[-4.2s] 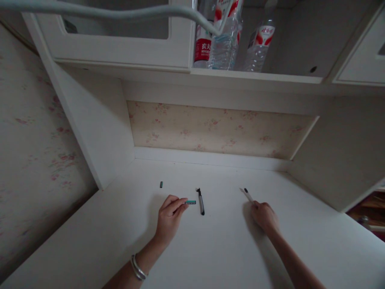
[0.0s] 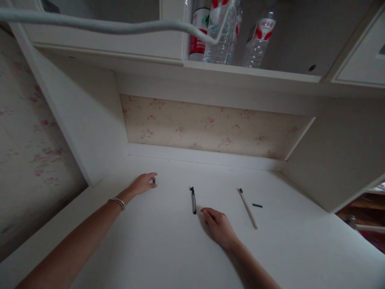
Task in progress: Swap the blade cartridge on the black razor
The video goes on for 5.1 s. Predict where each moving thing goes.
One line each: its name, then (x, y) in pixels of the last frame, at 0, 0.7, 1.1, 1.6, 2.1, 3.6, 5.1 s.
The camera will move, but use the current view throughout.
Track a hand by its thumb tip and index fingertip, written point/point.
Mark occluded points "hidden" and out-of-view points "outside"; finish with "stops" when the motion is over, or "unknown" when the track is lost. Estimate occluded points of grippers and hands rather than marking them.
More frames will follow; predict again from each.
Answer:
dark green blade cartridge: (154, 181) (177, 193) (173, 196) (170, 193) (174, 197) (180, 204) (178, 207)
black razor handle: (194, 201) (192, 198) (196, 196) (177, 222) (174, 227) (178, 228) (181, 230)
left hand: (157, 185)/(158, 176) (173, 193)/(176, 188) (169, 196)/(173, 190) (166, 194)/(170, 187) (170, 197)/(175, 190) (176, 206)/(182, 195) (173, 212)/(179, 200)
right hand: (204, 211)/(200, 215) (191, 199)/(195, 197) (197, 196)/(196, 195) (187, 204)/(181, 211) (183, 209)/(178, 219) (183, 212)/(182, 224) (182, 212)/(183, 226)

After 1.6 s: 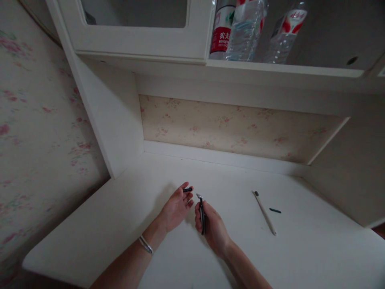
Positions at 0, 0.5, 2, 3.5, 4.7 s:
dark green blade cartridge: (188, 189) (191, 193) (198, 200) (196, 203) (195, 202)
black razor handle: (202, 215) (198, 220) (201, 220) (203, 222) (202, 223)
left hand: (183, 190)/(186, 184) (186, 193)/(191, 187) (193, 202)/(198, 192) (191, 208)/(195, 197) (191, 207)/(196, 196)
right hand: (204, 201)/(197, 208) (200, 206)/(195, 215) (201, 208)/(198, 220) (200, 208)/(199, 222) (201, 207)/(196, 217)

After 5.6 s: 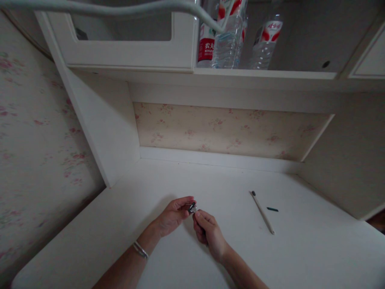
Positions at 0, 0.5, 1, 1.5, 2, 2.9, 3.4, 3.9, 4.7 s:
left hand: (188, 214)/(192, 199) (187, 213)/(190, 196) (187, 216)/(190, 198) (187, 222)/(192, 203) (189, 217)/(193, 204) (185, 210)/(190, 201) (185, 210)/(191, 200) (187, 211)/(192, 201) (187, 214)/(192, 202)

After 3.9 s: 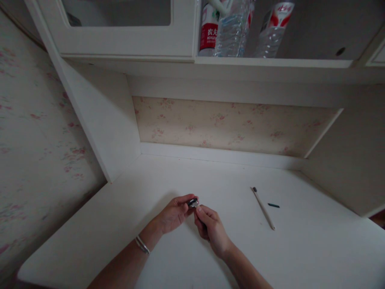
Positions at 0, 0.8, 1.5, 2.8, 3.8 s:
right hand: (198, 205)/(200, 222) (197, 207)/(198, 221) (197, 206)/(198, 221) (197, 206)/(197, 223) (196, 209)/(191, 220)

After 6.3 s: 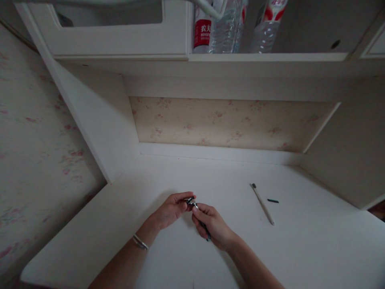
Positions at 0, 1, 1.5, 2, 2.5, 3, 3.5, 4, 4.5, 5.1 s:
black razor handle: (202, 221) (202, 220) (201, 219) (200, 219) (199, 217) (203, 221) (202, 222) (202, 219) (198, 217) (199, 212)
left hand: (187, 206)/(192, 195) (187, 204)/(192, 197) (186, 204)/(190, 194) (187, 204)/(192, 194) (187, 205)/(191, 193) (187, 209)/(194, 198) (188, 208)/(195, 198) (187, 201)/(191, 193) (190, 196)/(191, 194) (192, 198)/(192, 191)
right hand: (195, 207)/(196, 219) (199, 201)/(197, 216) (198, 202)/(197, 218) (197, 202)/(197, 220) (196, 201)/(197, 218) (197, 202)/(194, 216) (198, 203)/(192, 215) (197, 203)/(194, 213) (196, 202)/(188, 206) (192, 207)/(191, 206)

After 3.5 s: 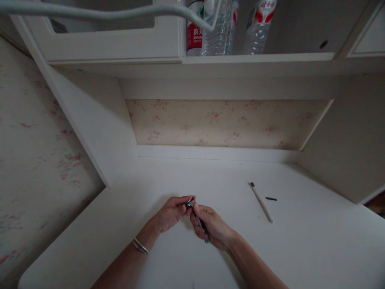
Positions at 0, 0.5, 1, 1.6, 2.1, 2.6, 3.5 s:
dark green blade cartridge: (189, 201) (189, 197) (189, 196) (190, 194) (239, 178) (249, 182) (245, 184)
black razor handle: (200, 222) (200, 219) (197, 217) (197, 213) (245, 191) (255, 193) (252, 193)
left hand: (186, 209)/(193, 199) (186, 202)/(190, 194) (188, 197)/(190, 194) (190, 199)/(190, 192) (192, 202)/(191, 195) stops
right hand: (196, 203)/(190, 216) (195, 203)/(193, 213) (194, 202)/(187, 207) (191, 208)/(190, 207) (243, 190)/(242, 188) (254, 194)/(253, 195) (254, 195)/(252, 196)

